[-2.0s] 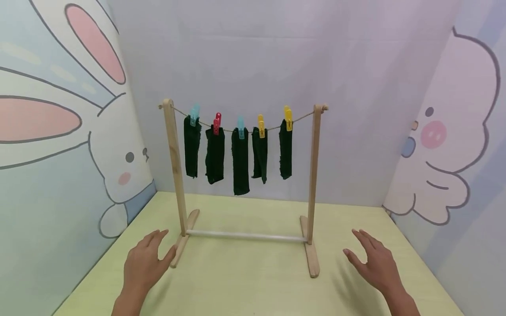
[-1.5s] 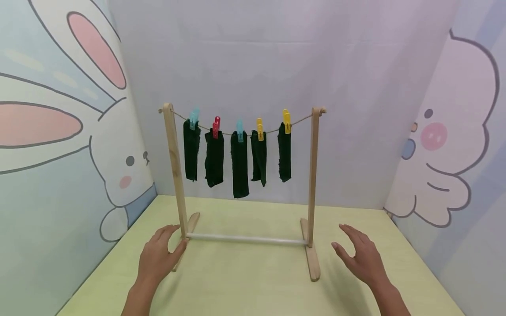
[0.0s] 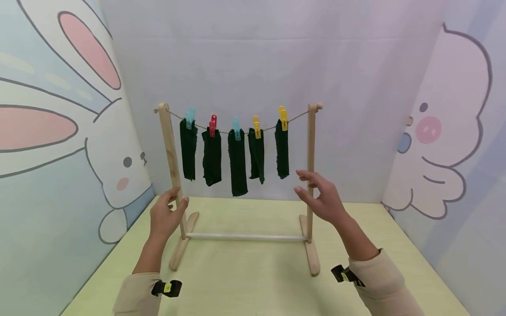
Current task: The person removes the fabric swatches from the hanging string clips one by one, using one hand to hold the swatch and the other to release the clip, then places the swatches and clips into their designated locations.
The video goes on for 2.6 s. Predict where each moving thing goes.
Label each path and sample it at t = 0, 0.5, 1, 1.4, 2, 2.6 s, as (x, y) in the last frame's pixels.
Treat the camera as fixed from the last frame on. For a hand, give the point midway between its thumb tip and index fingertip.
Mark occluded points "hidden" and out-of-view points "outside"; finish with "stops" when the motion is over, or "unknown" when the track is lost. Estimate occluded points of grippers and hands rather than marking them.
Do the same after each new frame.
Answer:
left hand: (179, 195) (180, 182) (186, 178) (185, 175) (181, 181) (175, 185)
right hand: (300, 184) (285, 170) (272, 156) (259, 144) (235, 123) (203, 106)

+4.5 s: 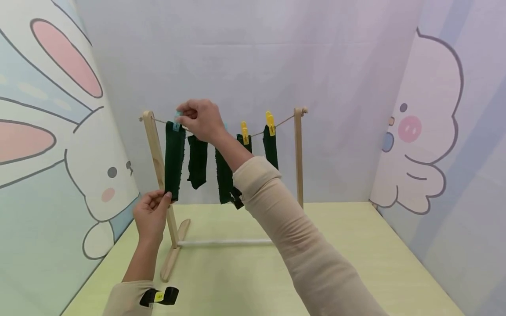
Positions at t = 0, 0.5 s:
light blue clothespin: (177, 121) (185, 115)
right hand: (173, 113) (184, 106)

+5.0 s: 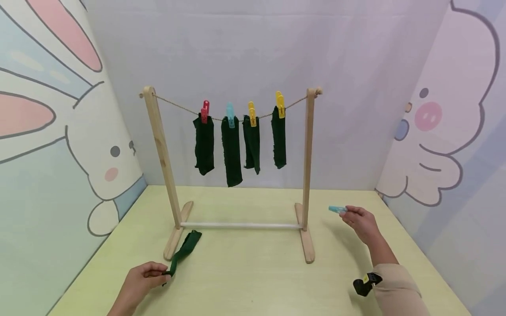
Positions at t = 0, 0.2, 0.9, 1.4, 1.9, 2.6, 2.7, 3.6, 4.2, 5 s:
dark green fabric swatch: (185, 250) (185, 252) (180, 265) stops
light blue clothespin: (338, 210) (338, 210) (334, 210) (329, 215) (327, 218) stops
left hand: (165, 278) (171, 282) (172, 272) (175, 251) (183, 235) (185, 212) (185, 209) (188, 189) (192, 176) (197, 166)
right hand: (347, 212) (347, 214) (342, 214) (339, 218) (338, 223) (334, 210) (332, 207) (321, 191) (319, 184) (305, 169)

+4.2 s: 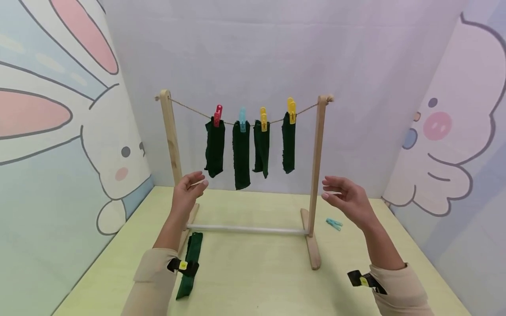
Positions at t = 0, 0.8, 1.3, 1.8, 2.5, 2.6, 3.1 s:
left hand: (201, 177) (207, 168) (204, 172) (205, 174) stops
right hand: (328, 189) (314, 173) (295, 154) (270, 135) (249, 107) (246, 104) (223, 98)

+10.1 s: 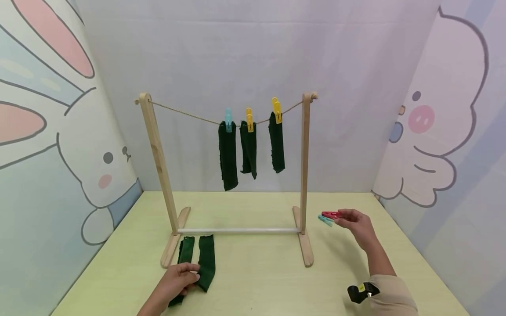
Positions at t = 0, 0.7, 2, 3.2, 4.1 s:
red clothespin: (331, 215) (336, 227) (329, 230) stops
left hand: (197, 277) (194, 284) (203, 259) (211, 221) (215, 201)
right hand: (340, 218) (342, 230) (339, 237) (332, 218) (325, 204)

